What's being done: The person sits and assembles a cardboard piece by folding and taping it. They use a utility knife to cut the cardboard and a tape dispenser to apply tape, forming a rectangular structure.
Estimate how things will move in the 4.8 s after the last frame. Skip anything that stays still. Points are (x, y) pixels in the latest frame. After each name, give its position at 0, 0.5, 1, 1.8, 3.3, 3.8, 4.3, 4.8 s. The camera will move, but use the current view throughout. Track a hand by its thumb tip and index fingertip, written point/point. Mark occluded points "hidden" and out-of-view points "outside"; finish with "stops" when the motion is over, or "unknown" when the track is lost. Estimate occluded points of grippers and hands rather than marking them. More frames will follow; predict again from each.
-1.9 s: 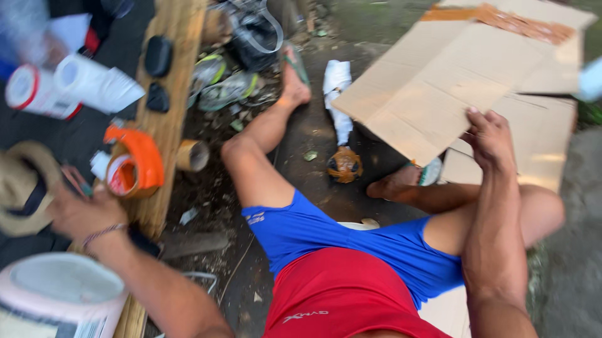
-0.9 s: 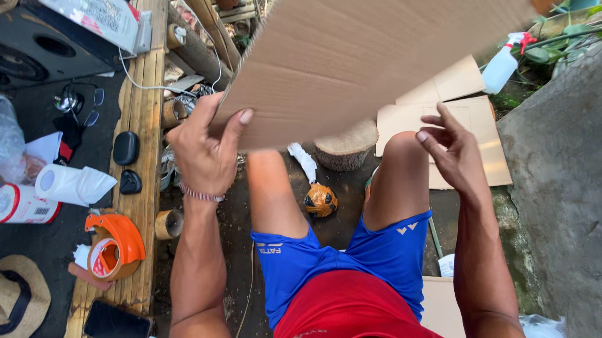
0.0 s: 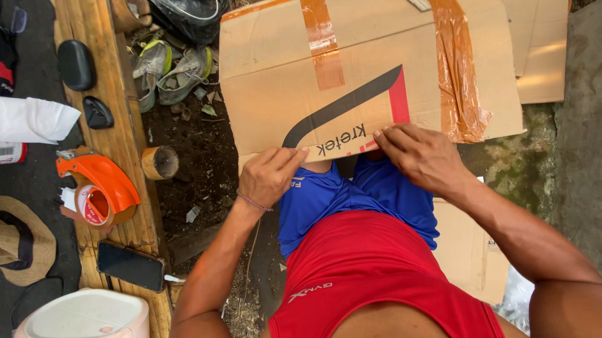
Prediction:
taped cardboard sheet printed 'kretek': (369, 75) (371, 76) (364, 81) (367, 73) (368, 62) (336, 65) (326, 99) (334, 100)
left hand: (295, 160)/(304, 146) (295, 163)/(303, 154) (319, 150)/(333, 127) (329, 140)/(335, 121) (257, 130)/(268, 105) (177, 83)/(202, 37) (187, 43)/(243, 39) (226, 45)/(261, 27)
right hand: (394, 154)/(376, 129) (459, 151)/(453, 131) (466, 156)/(454, 130) (418, 137)/(418, 102) (473, 132)/(460, 95) (348, 214)/(350, 172) (270, 41)/outside (285, 49)/(283, 12)

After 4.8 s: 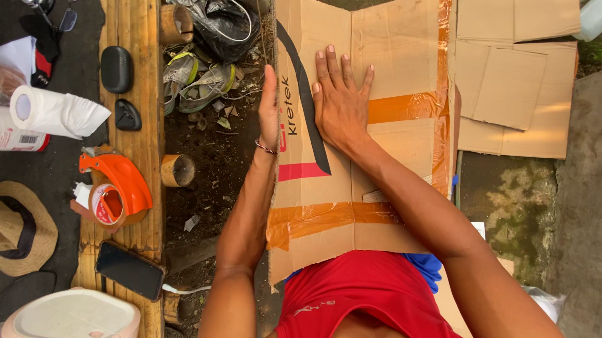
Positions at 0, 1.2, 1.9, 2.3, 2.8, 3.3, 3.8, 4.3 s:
taped cardboard sheet printed 'kretek': (357, 136) (336, 129) (360, 133) (332, 127) (330, 138) (343, 135) stops
left hand: (266, 74)/(300, 62) (240, 137)/(277, 122) (303, 131)/(285, 100) (217, 84)/(246, 68) (258, 31)/(284, 22) (271, 13)/(301, 5) (267, 88)/(295, 78) (265, 83)/(277, 65)
right hand: (318, 84)/(321, 52) (297, 137)/(295, 104) (302, 131)/(302, 102) (296, 137)/(289, 119) (286, 64)/(289, 34) (293, 48)/(294, 18) (314, 108)/(316, 77) (306, 103)/(309, 69)

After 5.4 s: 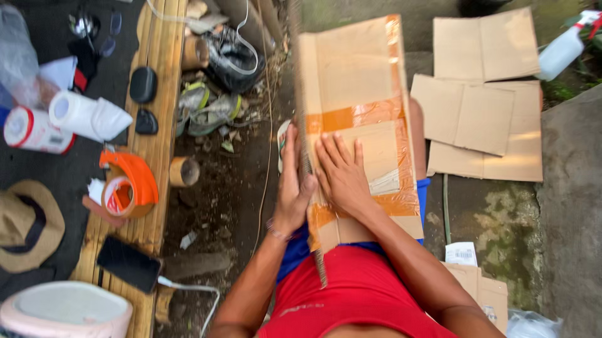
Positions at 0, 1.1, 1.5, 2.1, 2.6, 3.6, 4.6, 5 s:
taped cardboard sheet printed 'kretek': (350, 136) (353, 118) (355, 122) (354, 120) (354, 120) (363, 113) (328, 136) (328, 130)
left hand: (319, 172)/(290, 131) (344, 194)/(356, 179) (346, 196)/(354, 181) (324, 196)/(328, 174) (309, 181)/(312, 157) (277, 167)/(287, 153) (236, 139)/(272, 130) (235, 127)/(268, 115)
right hand: (319, 170)/(320, 142) (394, 219)/(397, 223) (422, 203)/(411, 183) (421, 189)/(408, 167) (421, 186)/(408, 165) (436, 183)/(413, 166) (295, 203)/(287, 190) (299, 144)/(303, 116)

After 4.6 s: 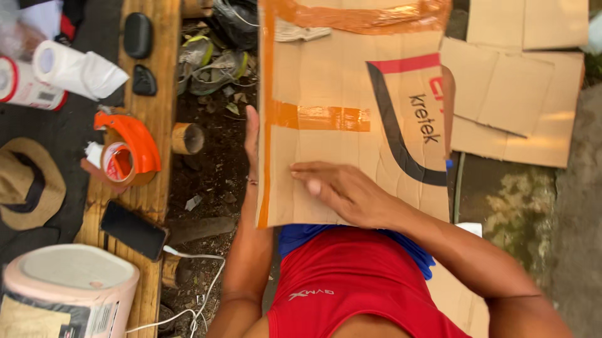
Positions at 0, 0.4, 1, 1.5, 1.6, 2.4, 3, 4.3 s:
taped cardboard sheet printed 'kretek': (353, 108) (349, 98) (385, 112) (350, 100) (353, 100) (384, 109) (440, 122) (418, 123)
left hand: (246, 105)/(287, 96) (245, 88)/(282, 76) (339, 94)/(324, 64) (267, 18)/(312, 16) (277, 8)/(320, 7) (371, 29)/outside (367, 169)/(346, 104) (392, 174)/(350, 117)
right hand: (311, 184)/(301, 167) (315, 113)/(323, 80) (316, 128)/(326, 94) (340, 31)/outside (330, 25)/outside (336, 47)/(337, 21) (478, 142)/(542, 125) (487, 95)/(501, 82)

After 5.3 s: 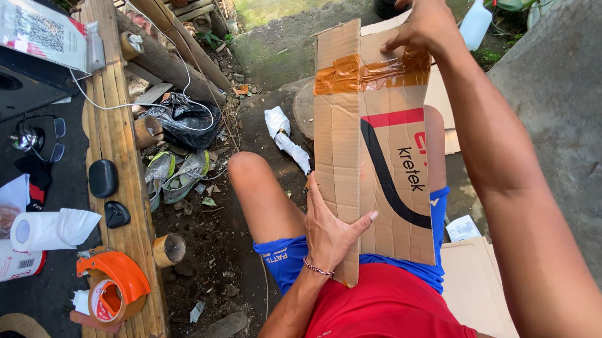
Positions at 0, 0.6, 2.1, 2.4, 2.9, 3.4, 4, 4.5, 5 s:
taped cardboard sheet printed 'kretek': (376, 150) (380, 161) (336, 160) (331, 161) (336, 128) (354, 142) (346, 101) (337, 85) (330, 92)
left hand: (376, 215)/(308, 171) (385, 208)/(331, 166) (347, 198)/(305, 174) (354, 200)/(303, 176) (350, 189)/(302, 149) (365, 202)/(313, 160) (357, 161)/(302, 122) (342, 111)/(311, 91) (304, 85)/(301, 86)
right hand: (384, 50)/(401, 16) (371, 62)/(382, 63) (350, 141)/(356, 122) (329, 156)/(352, 123) (369, 96)/(384, 75) (349, 76)/(398, 35) (342, 35)/(371, 19) (335, 72)/(363, 33) (391, 55)/(399, 54)

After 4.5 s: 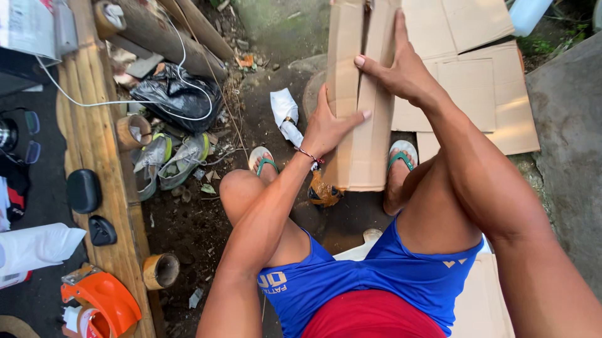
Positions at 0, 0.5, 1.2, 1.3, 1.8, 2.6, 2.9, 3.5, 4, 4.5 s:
taped cardboard sheet printed 'kretek': (362, 80) (352, 86) (326, 74) (327, 72) (348, 86) (351, 86) (354, 90) (350, 80) (343, 85) (350, 84)
paper-wrapped plant with taped root ball: (301, 146) (301, 146) (301, 146) (301, 146) (301, 146) (301, 146) (299, 148) (281, 157) (284, 126) (327, 113)
left hand: (365, 117)/(328, 84) (322, 78)/(317, 73) (342, 103)/(343, 100) (346, 111)/(349, 109) (347, 146)/(337, 156) (326, 177)/(289, 169) (343, 189)/(301, 174) (322, 172)/(292, 175) (336, 179)/(296, 166) (378, 155)/(337, 148)
right hand: (361, 64)/(403, 12) (434, 46)/(444, 45) (428, 321)/(404, 299) (435, 331)/(407, 307) (507, 313)/(490, 289) (349, 156)/(348, 143) (345, 146)/(363, 153) (338, 144)/(352, 149) (338, 148)/(337, 134) (353, 141)/(365, 130)

